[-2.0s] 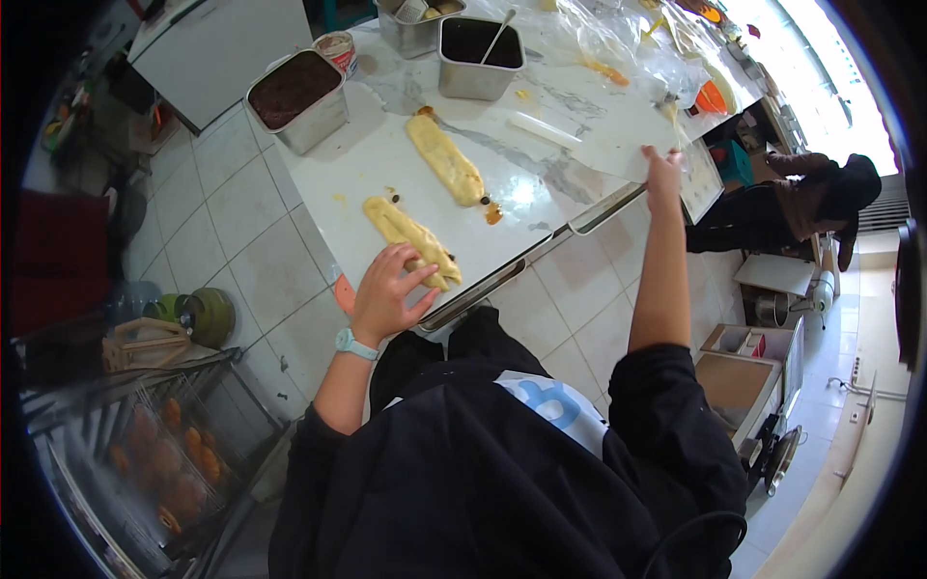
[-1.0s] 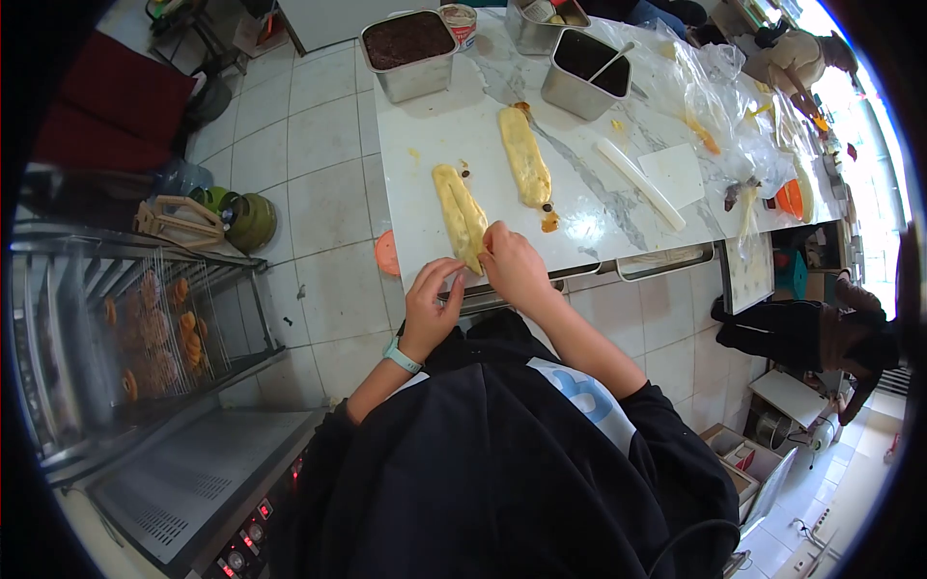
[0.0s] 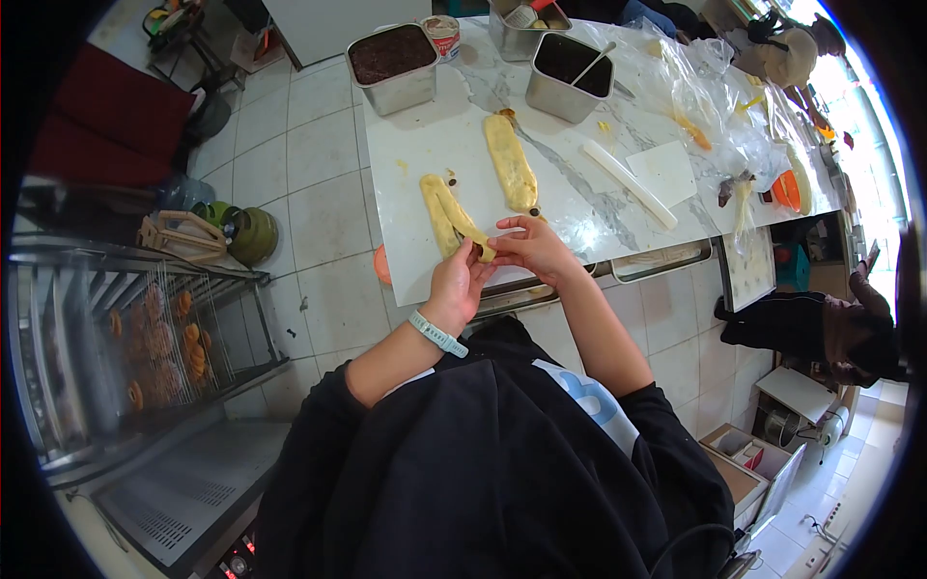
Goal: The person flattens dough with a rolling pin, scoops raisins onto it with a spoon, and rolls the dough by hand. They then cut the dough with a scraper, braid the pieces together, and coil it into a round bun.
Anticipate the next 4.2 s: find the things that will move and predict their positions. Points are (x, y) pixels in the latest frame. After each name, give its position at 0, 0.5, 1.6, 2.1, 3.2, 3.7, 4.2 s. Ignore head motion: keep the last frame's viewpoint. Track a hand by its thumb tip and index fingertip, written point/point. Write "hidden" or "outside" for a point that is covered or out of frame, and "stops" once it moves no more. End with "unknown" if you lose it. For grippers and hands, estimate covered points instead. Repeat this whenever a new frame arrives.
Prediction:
raisin-filled dough piece: (452, 217) (447, 216) (428, 214) (438, 217) (440, 229) stops
left hand: (469, 235)/(478, 234) (457, 208)/(459, 205) (398, 257)/(402, 255) (459, 272)/(466, 262) (437, 292)/(451, 279) (430, 264)/(429, 255) (441, 270)/(432, 256)
right hand: (494, 237)/(496, 223) (471, 267)/(481, 238) (515, 212)/(517, 204) (440, 260)/(442, 253) (493, 254)/(490, 245) (451, 299)/(434, 285) (470, 199)/(468, 195)

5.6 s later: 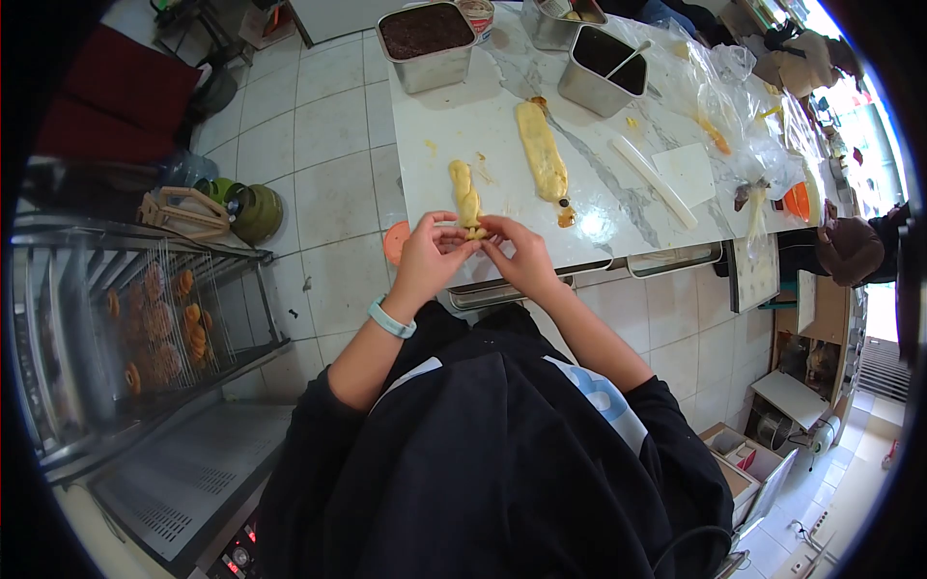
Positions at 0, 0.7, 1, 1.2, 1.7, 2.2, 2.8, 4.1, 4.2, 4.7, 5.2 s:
raisin-filled dough piece: (466, 203) (467, 197) (475, 196) (473, 192) (474, 188) (476, 187) (476, 183) (499, 185) (489, 193) (482, 184) (482, 184)
small clear plastic bag: hidden hidden hidden hidden hidden hidden hidden (757, 67) (757, 67) (746, 60) (729, 51)
left hand: (474, 242)/(464, 227) (479, 219)/(466, 196) (473, 190)/(471, 196) (446, 167)/(447, 174) (460, 166)/(465, 161) (462, 174)/(479, 165) (472, 162)/(484, 147) (489, 173)/(490, 163) (478, 177)/(476, 166) (533, 145)/(521, 134) (566, 152)/(556, 142)
right hand: (482, 244)/(481, 220) (488, 219)/(484, 189) (472, 222)/(482, 183) (471, 215)/(482, 182) (483, 195)/(476, 167) (490, 194)/(473, 164) (494, 193)/(498, 137) (705, 224)/(713, 215) (737, 217)/(741, 209) (749, 70)/(746, 64) (717, 66)/(718, 60)

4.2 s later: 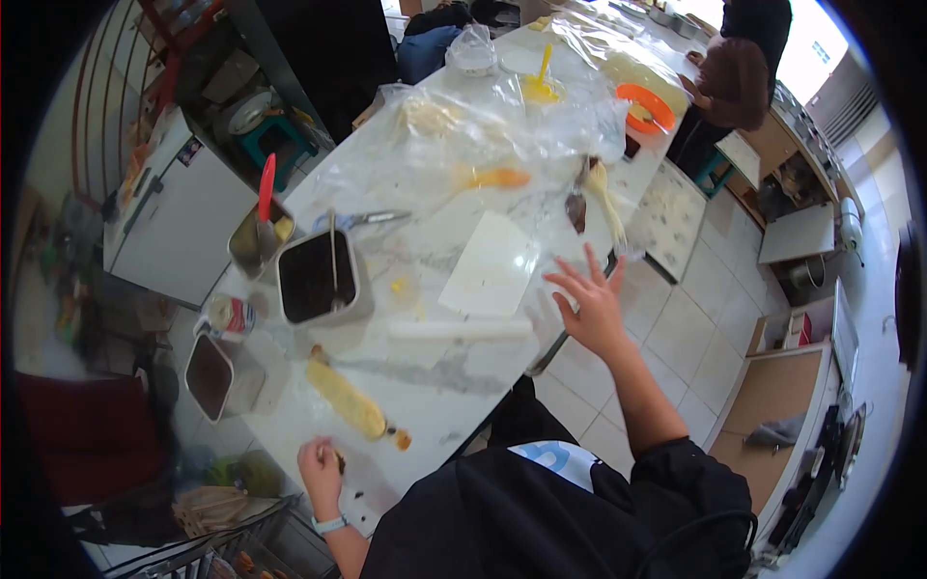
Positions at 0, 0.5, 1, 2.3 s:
small clear plastic bag: (471, 49) (469, 44) (458, 46) (647, 127)
left hand: (327, 446)/(321, 436) (308, 455)/(295, 453) (326, 446)/(315, 445) (517, 123)/(515, 120)
right hand: (562, 281)/(560, 269) (483, 48)/(477, 44) (463, 73)/(460, 65) (702, 113)/(690, 88)

